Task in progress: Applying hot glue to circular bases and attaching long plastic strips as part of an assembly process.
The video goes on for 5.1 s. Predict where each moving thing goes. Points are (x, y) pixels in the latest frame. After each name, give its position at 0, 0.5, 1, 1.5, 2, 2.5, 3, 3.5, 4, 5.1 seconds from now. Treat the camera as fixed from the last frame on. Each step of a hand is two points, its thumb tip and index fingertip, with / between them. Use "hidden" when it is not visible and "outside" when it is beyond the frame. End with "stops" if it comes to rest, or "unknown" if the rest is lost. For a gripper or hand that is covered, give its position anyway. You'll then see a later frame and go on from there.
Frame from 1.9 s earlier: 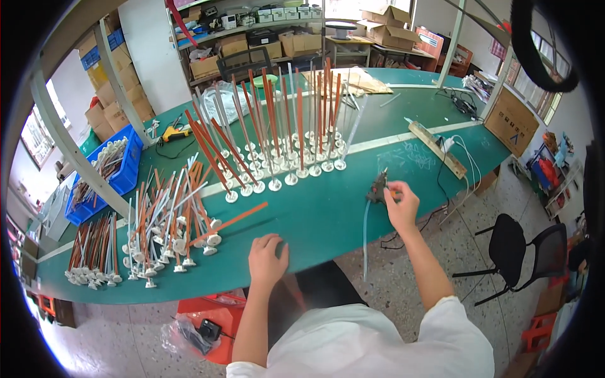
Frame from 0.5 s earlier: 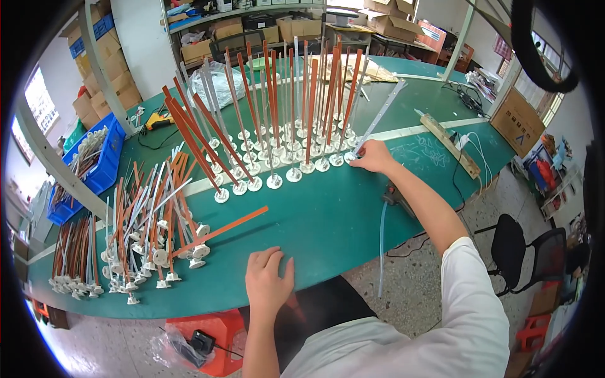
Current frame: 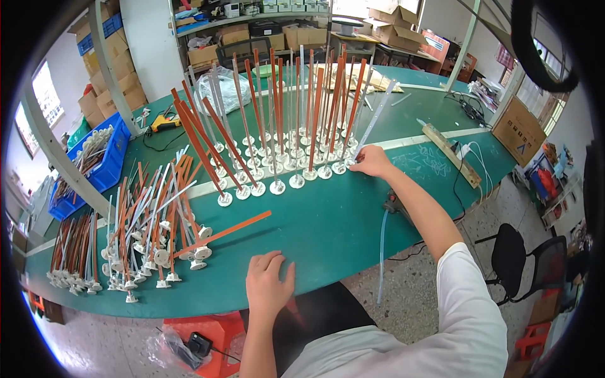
dark hot glue gun with orange trigger: (391, 202) (391, 202) (406, 192) (388, 200) (391, 199) (389, 200) (388, 199) (368, 239) (302, 319) (297, 321)
orange-backed LED strip on round base: hidden hidden hidden hidden hidden hidden (95, 233) (114, 311) (193, 308) (203, 300)
left hand: (289, 266)/(283, 260) (289, 267)/(282, 262) (294, 270)/(287, 265) (148, 244)/(140, 250) (121, 241)/(115, 226) (110, 245)/(107, 251) (105, 245)/(105, 251) (110, 311)/(151, 313) (202, 310)/(236, 310) (212, 304)/(253, 280)
right hand: (350, 169)/(357, 162) (403, 214)/(409, 191) (404, 213)/(396, 196) (386, 214)/(379, 205) (387, 212)/(380, 204) (389, 213)/(382, 206) (388, 213)/(381, 206) (369, 253)/(356, 251) (301, 335)/(302, 330) (299, 333)/(297, 327)

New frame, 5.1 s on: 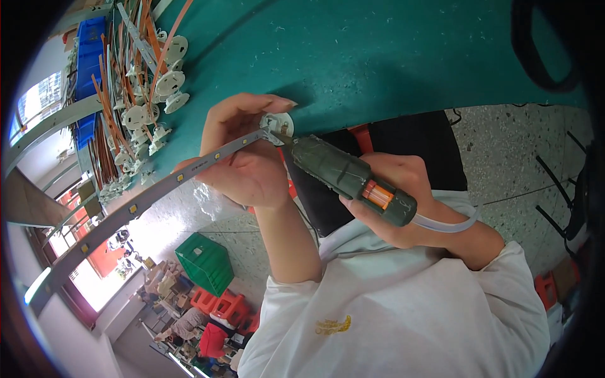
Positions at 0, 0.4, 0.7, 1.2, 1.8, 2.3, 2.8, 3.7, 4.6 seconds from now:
orange-backed LED strip on round base: (147, 198) (152, 199) (153, 201) (153, 201) (149, 203) (130, 193) (116, 195) (132, 196) (128, 191)
left hand: (170, 193)/(254, 103) (169, 198)/(256, 97) (169, 200)/(257, 97) (172, 202)/(257, 98) (174, 199)/(259, 98) (182, 187)/(240, 129) (198, 153)/(224, 92) (212, 144)/(237, 89) (212, 140)/(241, 92)
right hand: (351, 199)/(349, 188) (353, 195)/(355, 186) (353, 196)/(358, 188) (351, 198)/(357, 189) (353, 193)/(357, 183) (346, 190)/(357, 184) (350, 187)/(355, 180) (348, 184)/(350, 178) (345, 188)/(352, 180)

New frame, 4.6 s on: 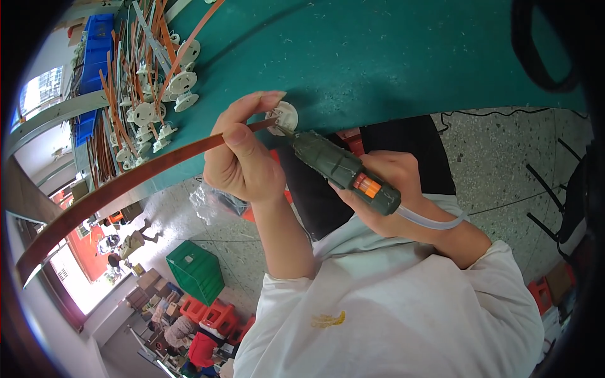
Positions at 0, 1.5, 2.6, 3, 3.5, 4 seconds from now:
dark hot glue gun with orange trigger: (344, 170) (338, 176) (399, 6) (410, 12) stops
orange-backed LED strip on round base: (142, 174) (113, 174) (84, 235) hidden hidden hidden
left hand: (227, 132)/(252, 94) (228, 124)/(255, 94) (144, 175)/(170, 128) unknown
right hand: (340, 187)/(347, 179) (344, 195)/(349, 175) (420, 41)/(421, 7) (469, 89)/(486, 42) unknown

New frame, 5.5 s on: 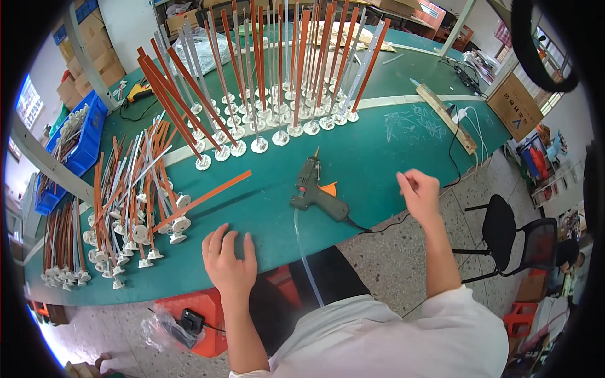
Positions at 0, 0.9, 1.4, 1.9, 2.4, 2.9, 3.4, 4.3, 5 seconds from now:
dark hot glue gun with orange trigger: (313, 190) (313, 190) (313, 190) (313, 190) (313, 190) (313, 190) (313, 190) (360, 162) (342, 167)
orange strip on round white base: (201, 199) (201, 199) (201, 199) (201, 199) (201, 199) (201, 199) (201, 199) (201, 199) (205, 186)
left hand: (244, 238)/(235, 234) (242, 238)/(235, 235) (241, 237)/(222, 220) (275, 319)/(250, 302) (260, 278)/(240, 271) (259, 301)/(251, 310) (284, 330)/(282, 339) (248, 316)/(241, 320) (178, 208)/(173, 210)
right hand: (399, 176)/(403, 183) (376, 171)/(382, 175) (379, 169)/(385, 173) (337, 301)/(344, 277) (306, 268)/(310, 248) (330, 271)/(343, 265) (357, 277)/(374, 278) (370, 185)/(351, 162) (334, 188)/(329, 177)

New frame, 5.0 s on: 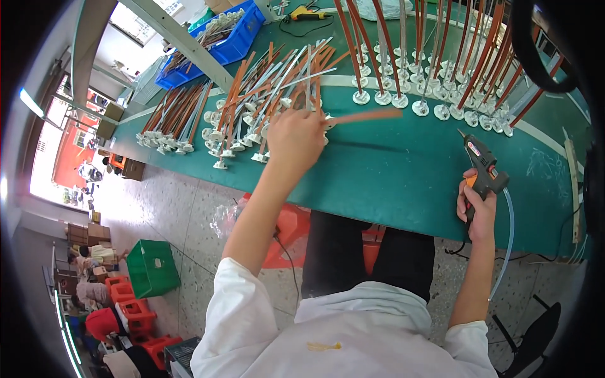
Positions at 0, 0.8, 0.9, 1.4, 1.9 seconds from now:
orange strip on round white base: (352, 118) (276, 100) stops
left hand: (319, 124)/(313, 125) (207, 81)/(208, 90) (221, 96)/(214, 88) (244, 104)/(238, 82) (244, 78)/(219, 74)

